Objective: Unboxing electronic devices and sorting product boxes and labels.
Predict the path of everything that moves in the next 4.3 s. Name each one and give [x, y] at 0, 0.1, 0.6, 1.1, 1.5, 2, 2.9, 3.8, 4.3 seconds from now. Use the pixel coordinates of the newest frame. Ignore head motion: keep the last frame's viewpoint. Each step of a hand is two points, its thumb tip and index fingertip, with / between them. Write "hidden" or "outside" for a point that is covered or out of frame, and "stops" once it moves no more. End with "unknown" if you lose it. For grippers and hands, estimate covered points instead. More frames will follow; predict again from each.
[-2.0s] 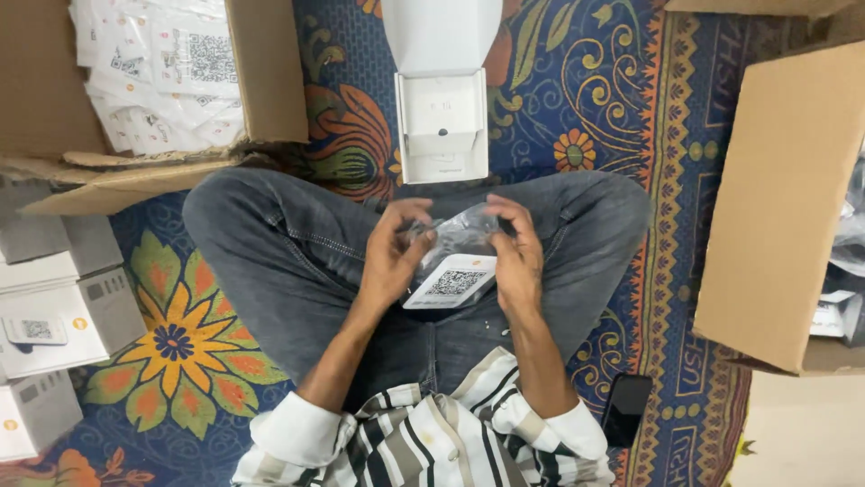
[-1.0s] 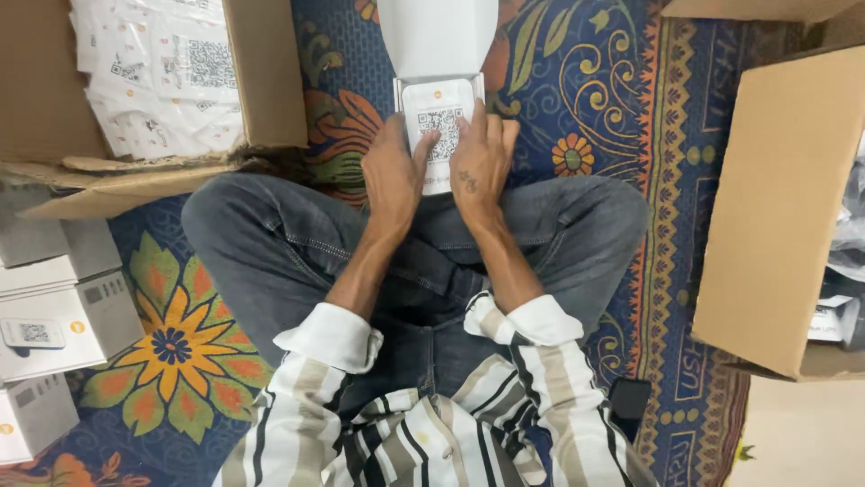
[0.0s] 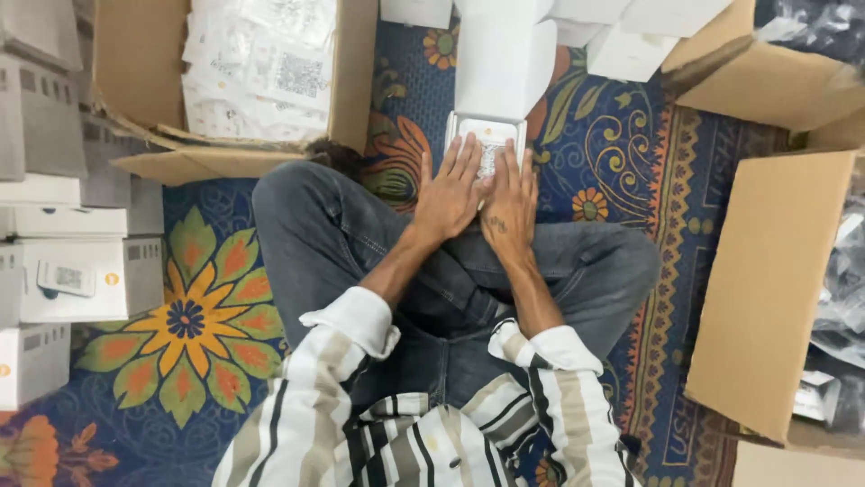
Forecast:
white product box with hinged lid: [485, 154] [485, 154] [485, 154] [485, 154] [485, 154] [485, 154] [493, 160] [487, 172] [481, 163]
white QR code card packet: [291, 74] [291, 74] [293, 69] [250, 39] [486, 177] [487, 159] [487, 177] hidden hidden
left hand: [483, 179]/[471, 138] [448, 149]/[436, 110] [300, 81]/[279, 20] [254, 59]/[235, 35] [470, 205]/[469, 161] [478, 180]/[480, 139] [467, 154]/[460, 107] [432, 180]/[448, 140] [461, 153]/[450, 123]
right hand: [489, 181]/[499, 151] [489, 184]/[503, 156] [311, 107]/[307, 81] [261, 63]/outside [482, 192]/[507, 159] [490, 172]/[521, 141] [520, 176]/[530, 143] [529, 208]/[533, 149] [499, 187]/[522, 143]

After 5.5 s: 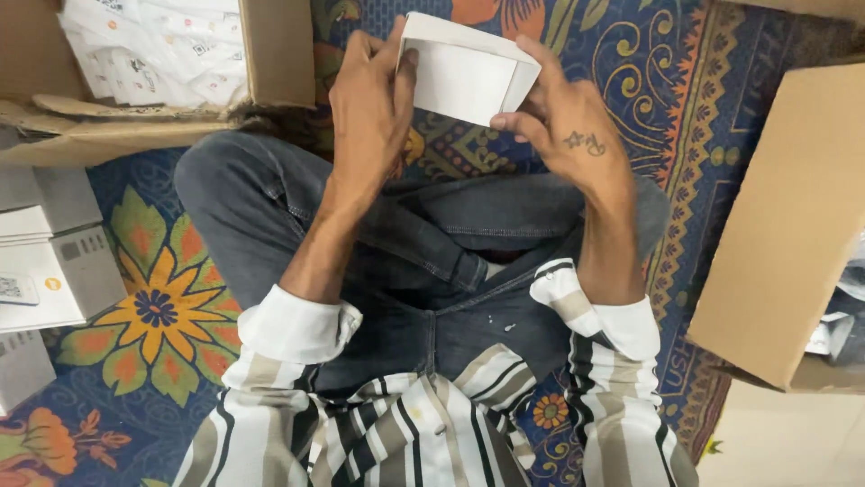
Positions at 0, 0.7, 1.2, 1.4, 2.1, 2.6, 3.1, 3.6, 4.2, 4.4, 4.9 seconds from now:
white product box with hinged lid: [464, 70] [480, 37] [476, 39] [467, 47] [454, 71] outside outside outside stops
white product box with hinged lid: [51, 280] [51, 280] [51, 280] [51, 280] [51, 280] [51, 280] [51, 280] [51, 280] [51, 280] [31, 275] [67, 289]
left hand: [408, 64]/[406, 23] outside unknown
right hand: [506, 124]/[525, 45] [507, 68]/[535, 23] [500, 68]/[536, 20] [486, 105]/[527, 31] [485, 118]/[544, 60] [473, 21]/outside outside outside [34, 319]/outside [60, 296]/[23, 238] [79, 306]/[32, 256]

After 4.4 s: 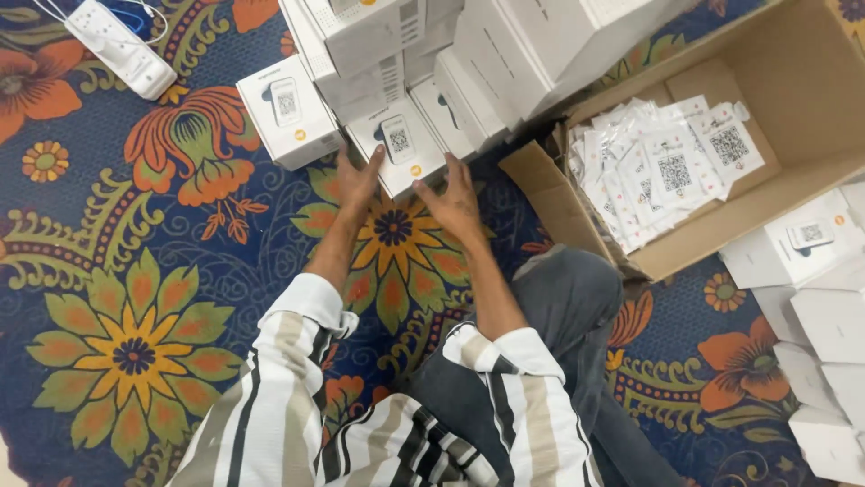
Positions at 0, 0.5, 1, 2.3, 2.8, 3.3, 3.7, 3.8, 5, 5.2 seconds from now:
white product box with hinged lid: [397, 146] [401, 175] [583, 327] [683, 376] [697, 377] [684, 367] [697, 380] [694, 378] [656, 368] [656, 368]
left hand: [381, 148]/[344, 144] [380, 171]/[352, 168] [509, 371]/[506, 270] [668, 382]/[649, 372] [654, 422]/[669, 386] [656, 424]/[667, 403] [662, 431]/[696, 383] [657, 433]/[689, 385] outside outside
right hand: [417, 184]/[451, 151] [416, 199]/[451, 165] [601, 412]/[643, 351] [672, 399]/[692, 413] [701, 440]/[682, 426] [646, 407]/[688, 419] [793, 470]/[792, 451] [824, 466]/[824, 449] outside outside

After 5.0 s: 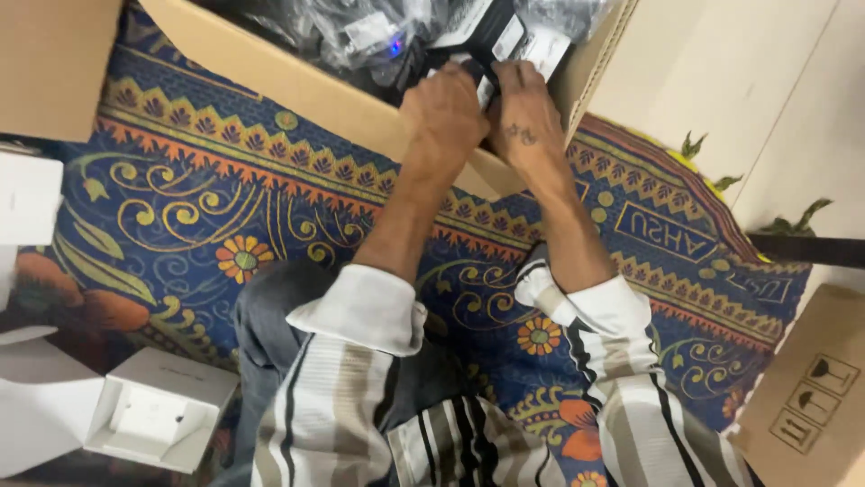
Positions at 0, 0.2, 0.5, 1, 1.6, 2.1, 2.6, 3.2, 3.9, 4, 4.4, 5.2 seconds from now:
black device with white label: [476, 81] [463, 72] [481, 74] [483, 93] [450, 110] hidden hidden hidden hidden hidden hidden hidden
white QR speaker device in plastic wrap: hidden hidden hidden [555, 5] [601, 118] outside [166, 457] [150, 438] [130, 431] [112, 431] [102, 459] [102, 459]
left hand: [480, 101]/[452, 72] [483, 106]/[454, 69] [464, 54]/[444, 44] [468, 110]/[466, 108] [432, 189]/[424, 153] outside outside/[93, 481] [124, 467]/[79, 474] [126, 446]/[73, 442] [113, 445]/[60, 442] outside outside
right hand: [505, 96]/[504, 61] [508, 92]/[497, 49] [532, 85]/[522, 44] [552, 35]/[579, 8] [630, 182]/[665, 90] outside/[243, 457] [163, 465]/[190, 440] [152, 441]/[164, 418] [125, 447]/[87, 427] [111, 446]/[72, 428] outside outside

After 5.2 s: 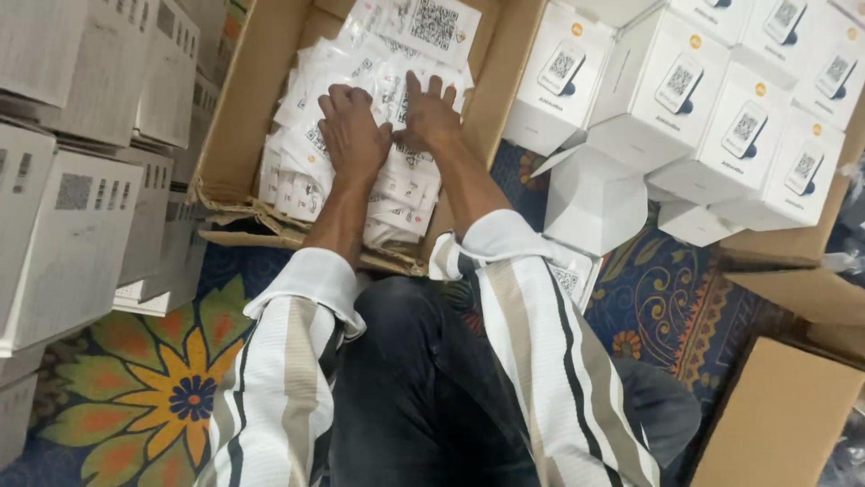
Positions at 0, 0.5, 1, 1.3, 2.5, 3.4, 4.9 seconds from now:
white product box with hinged lid: [565, 273] [565, 273] [565, 273] [565, 273] [547, 271] [574, 294] [587, 295]
white QR code card packet: [397, 106] [400, 125] [387, 119] [488, 226] [576, 287] [573, 340] hidden
left hand: [388, 130]/[366, 101] [389, 144]/[372, 107] [381, 111]/[360, 85] [491, 190]/[482, 163] [602, 215]/[581, 181] [561, 352]/[582, 290] [569, 338]/[561, 283]
right hand: [394, 145]/[416, 75] [390, 170]/[430, 101] [402, 124]/[410, 104] [511, 228]/[520, 204] [647, 215]/[618, 202] [602, 322]/[641, 289] [622, 344]/[677, 315]

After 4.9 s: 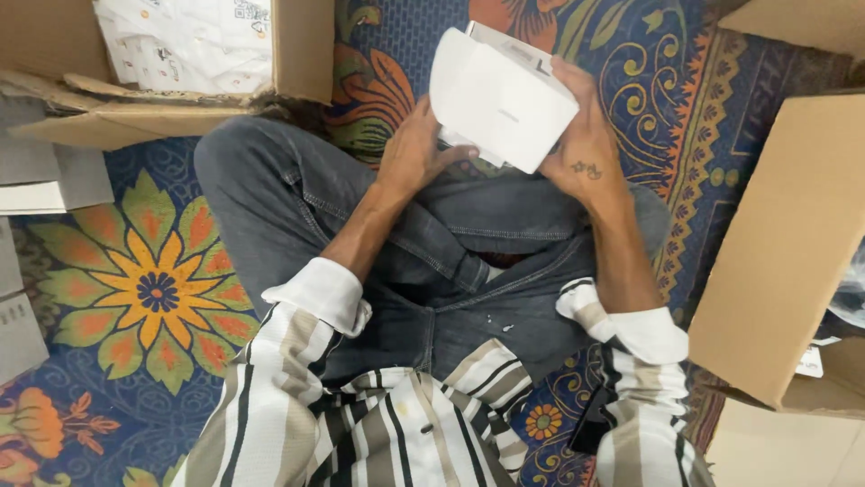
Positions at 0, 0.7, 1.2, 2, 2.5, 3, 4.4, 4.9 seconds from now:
white product box with hinged lid: [497, 103] [514, 94] [489, 120] [488, 68] [491, 71] [481, 86] [495, 81] [491, 91]
left hand: [475, 156]/[451, 92] [461, 106]/[449, 65] [447, 143]/[447, 88] [434, 73]/[443, 49] [466, 94]/[450, 25] [414, 96]/[420, 48] [437, 90]/[438, 65] [436, 109]/[428, 57]
right hand: [523, 139]/[566, 70] [535, 129]/[574, 53] [509, 184]/[536, 102] [509, 132]/[545, 51] [511, 111]/[524, 62] [485, 165]/[507, 79] [548, 113]/[549, 123] [526, 128]/[577, 72]

